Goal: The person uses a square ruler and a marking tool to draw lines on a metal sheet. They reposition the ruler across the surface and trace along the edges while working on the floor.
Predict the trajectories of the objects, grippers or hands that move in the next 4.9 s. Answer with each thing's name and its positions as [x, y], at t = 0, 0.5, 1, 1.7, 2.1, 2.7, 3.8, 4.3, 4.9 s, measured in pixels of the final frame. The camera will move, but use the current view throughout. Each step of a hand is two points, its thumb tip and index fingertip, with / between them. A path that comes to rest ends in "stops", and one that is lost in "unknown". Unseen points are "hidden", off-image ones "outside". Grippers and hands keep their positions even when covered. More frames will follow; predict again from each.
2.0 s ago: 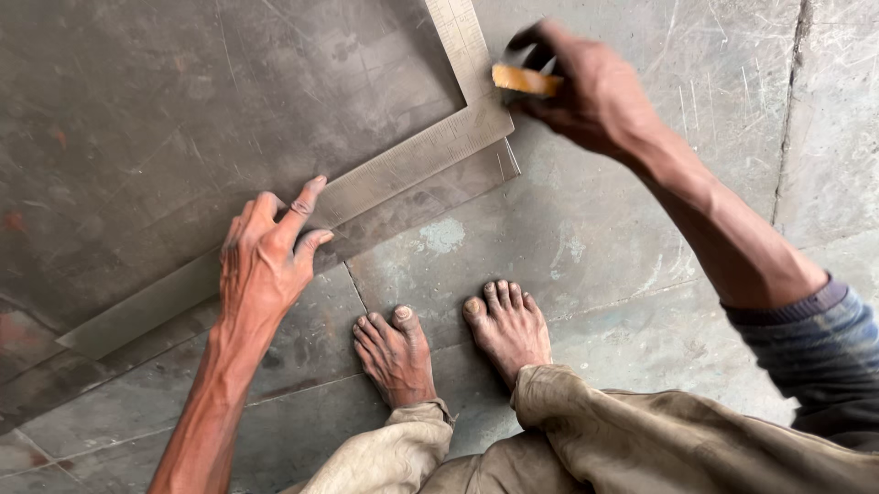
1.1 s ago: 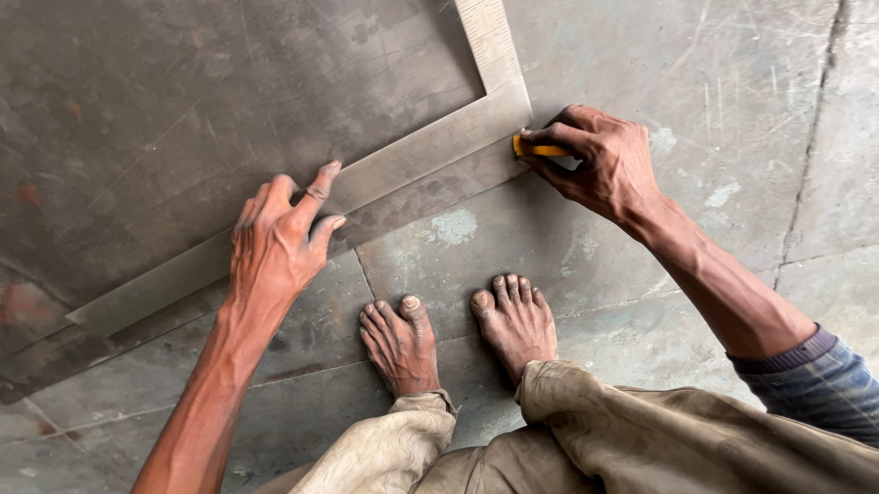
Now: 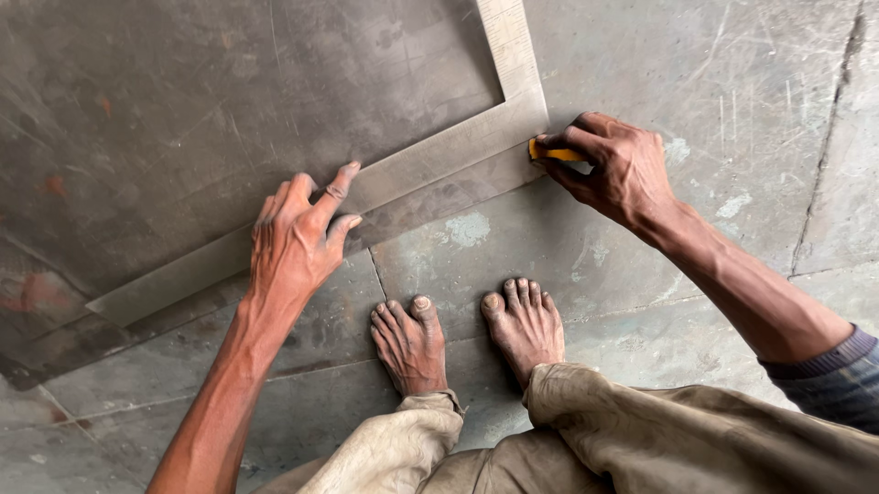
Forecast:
yellow marking tool: [556, 152] [558, 181] [534, 161] [557, 188] [568, 77] [670, 99] [550, 144] [611, 234] [552, 139]
right hand: [545, 162]/[551, 143] [551, 191]/[550, 181] [524, 174]/[524, 150] [540, 190]/[547, 186] [546, 90]/[547, 69] [645, 97]/[658, 82] [539, 155]/[542, 133] [549, 261]/[564, 247] [534, 147]/[548, 133]

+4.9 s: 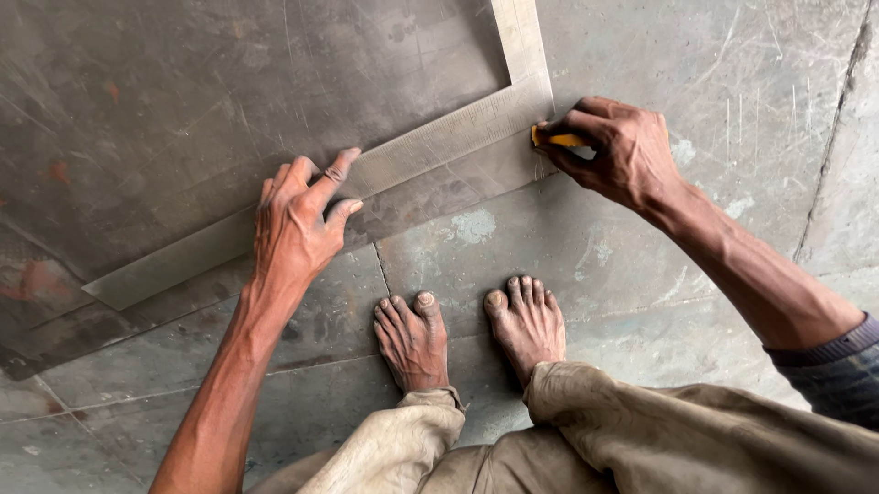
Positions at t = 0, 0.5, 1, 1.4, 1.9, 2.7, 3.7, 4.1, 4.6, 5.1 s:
steel L-shaped square ruler: [433, 144] [432, 147] [431, 146] [432, 144] [433, 147] [432, 145] [396, 163] [394, 163] [369, 174] [350, 177]
yellow marking tool: [560, 139] [603, 234] [620, 207] [564, 161] [537, 153] [538, 146] [494, 54] [487, 71] [489, 63] [375, 214]
left hand: [359, 207]/[358, 150] [356, 208]/[353, 153] [356, 208]/[353, 153] [355, 207]/[353, 152] [357, 214]/[352, 157] [356, 206]/[353, 150] [322, 226]/[317, 171] [319, 229]/[309, 172] [158, 292]/[118, 280] [154, 292]/[114, 280]
right hand: [542, 145]/[557, 132] [595, 241]/[588, 226] [599, 215]/[612, 206] [552, 171]/[551, 151] [533, 165]/[539, 156] [521, 158]/[531, 140] [495, 97]/[511, 61] [496, 103]/[512, 64] [497, 100]/[514, 50] [371, 227]/[361, 204]

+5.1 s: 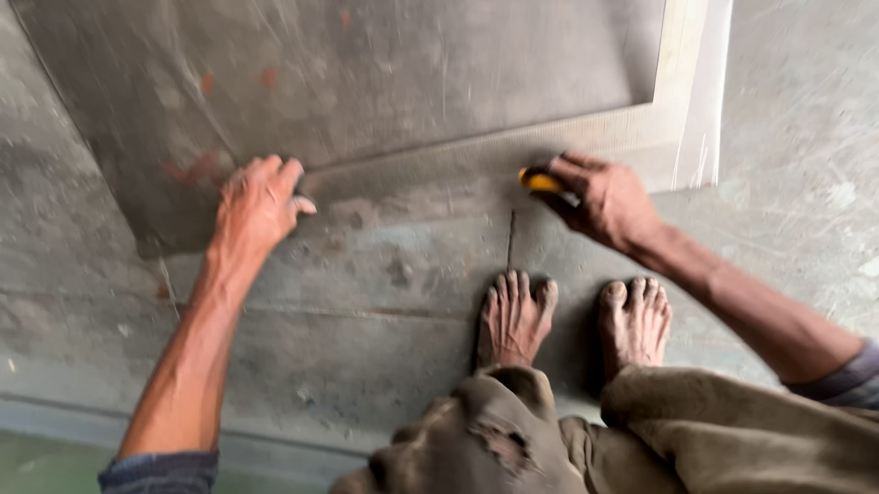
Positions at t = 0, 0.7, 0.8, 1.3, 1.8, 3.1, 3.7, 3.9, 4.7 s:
yellow marking tool: [544, 182] [531, 190] [532, 264] [536, 188] [511, 188] hidden [492, 188] stops
right hand: [537, 193]/[532, 170] [534, 204]/[539, 212] [527, 241]/[528, 244] [530, 194]/[543, 185] [509, 200]/[506, 181] [527, 238]/[524, 229] [498, 202]/[489, 182] [499, 202]/[505, 190] [496, 195]/[498, 183]

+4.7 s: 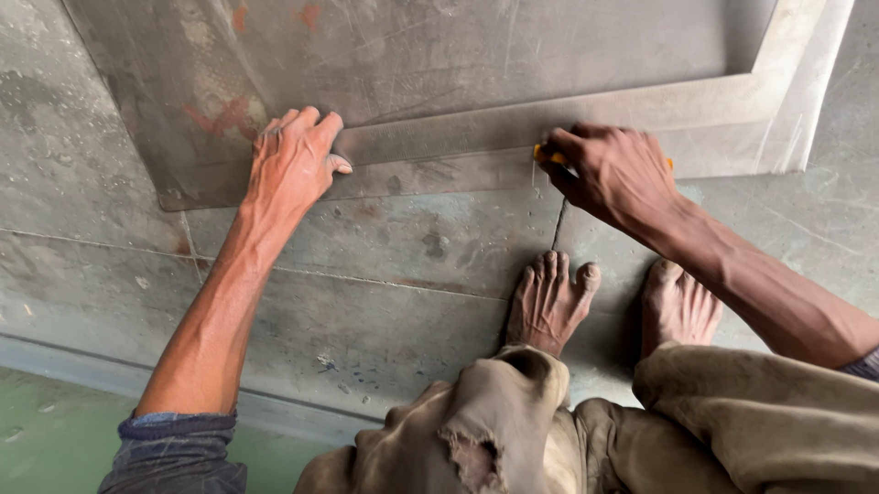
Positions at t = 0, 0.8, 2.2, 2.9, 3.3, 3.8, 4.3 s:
steel L-shaped square ruler: [584, 117] outside outside outside outside outside outside
yellow marking tool: [554, 156] [777, 180] outside [813, 195] [763, 231] outside outside
large dark metal sheet: [460, 34] outside [655, 3] [655, 3] [631, 33] outside outside
left hand: [350, 164]/[327, 138] [419, 90]/[379, 48] outside [582, 14]/outside outside outside outside
right hand: [554, 163]/[556, 150] [757, 200]/[776, 193] outside [814, 207]/[820, 198] [740, 244]/[747, 222] [870, 184]/outside outside

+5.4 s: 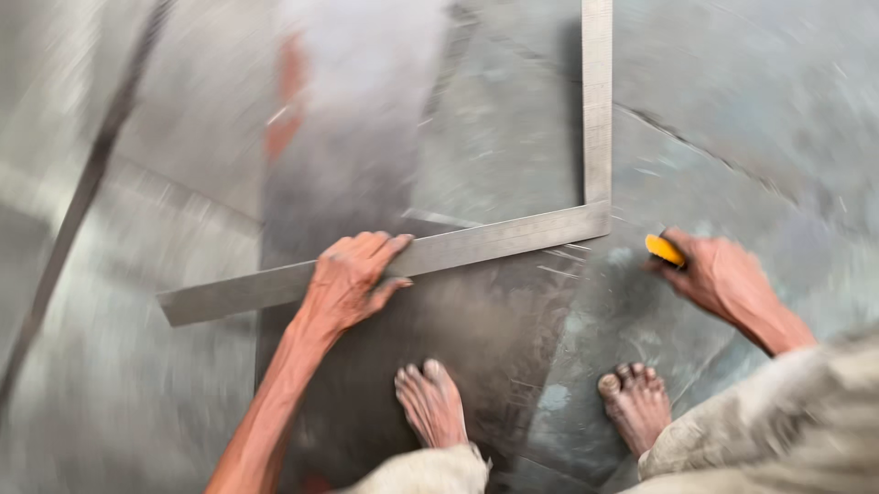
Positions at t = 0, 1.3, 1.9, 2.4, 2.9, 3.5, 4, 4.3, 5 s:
steel L-shaped square ruler: [481, 243] [504, 244] [524, 243] [516, 243] [522, 246] [521, 245] [522, 246] [524, 246] [517, 247]
yellow marking tool: [665, 250] [637, 255] [641, 249] [628, 258] [629, 264] [596, 295] [550, 362] [600, 292] [544, 403]
left hand: [404, 283]/[405, 235] [417, 240]/[444, 206] [417, 240]/[436, 203] [414, 237]/[437, 207] [452, 238]/[494, 219] [453, 235]/[493, 217] [442, 234]/[493, 215] [446, 233]/[496, 215] [432, 236]/[492, 215]
right hand: [649, 264]/[667, 248] [616, 260]/[637, 254] [611, 260]/[635, 251] [602, 275]/[626, 258] [606, 276]/[630, 255] [580, 296]/[590, 282] [557, 361]/[567, 349] [585, 295]/[594, 280] [512, 387]/[520, 365]

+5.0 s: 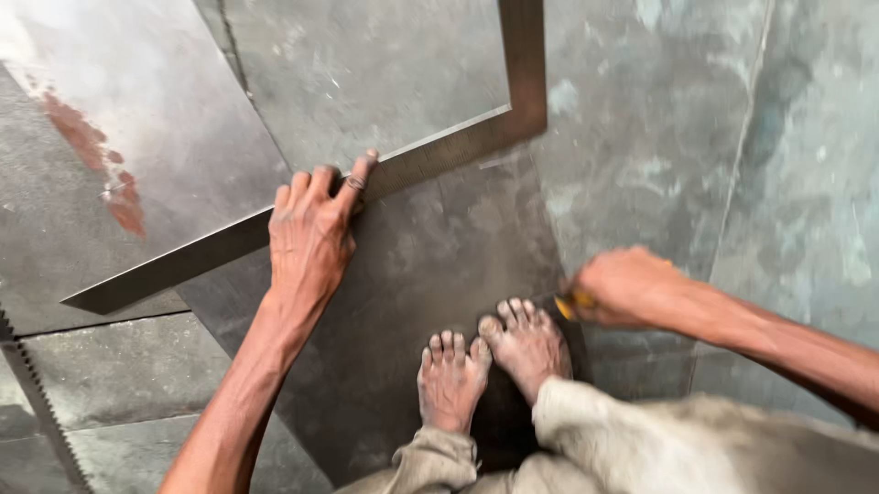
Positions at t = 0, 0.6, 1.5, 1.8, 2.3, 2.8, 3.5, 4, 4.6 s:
steel L-shaped square ruler: [429, 159] [431, 156] [426, 156] [428, 152] [382, 171] [384, 174] [383, 178] [376, 177] [376, 179]
yellow marking tool: [574, 302] [526, 164] [525, 162] [523, 168] hidden hidden [493, 89] stops
left hand: [331, 207]/[372, 142] [336, 201]/[374, 144] [331, 205]/[373, 144] [342, 198]/[371, 143] [310, 234]/[321, 174] [321, 227]/[324, 173] [315, 229]/[301, 170] [167, 289]/[132, 285] [173, 287]/[134, 283]
right hand: [532, 304]/[529, 277] [516, 176]/[516, 154] [514, 176]/[514, 153] [531, 196]/[540, 179] [496, 340]/[495, 322] [498, 337]/[497, 320] [499, 124]/[503, 69] [496, 117]/[508, 93] [494, 121]/[506, 89]

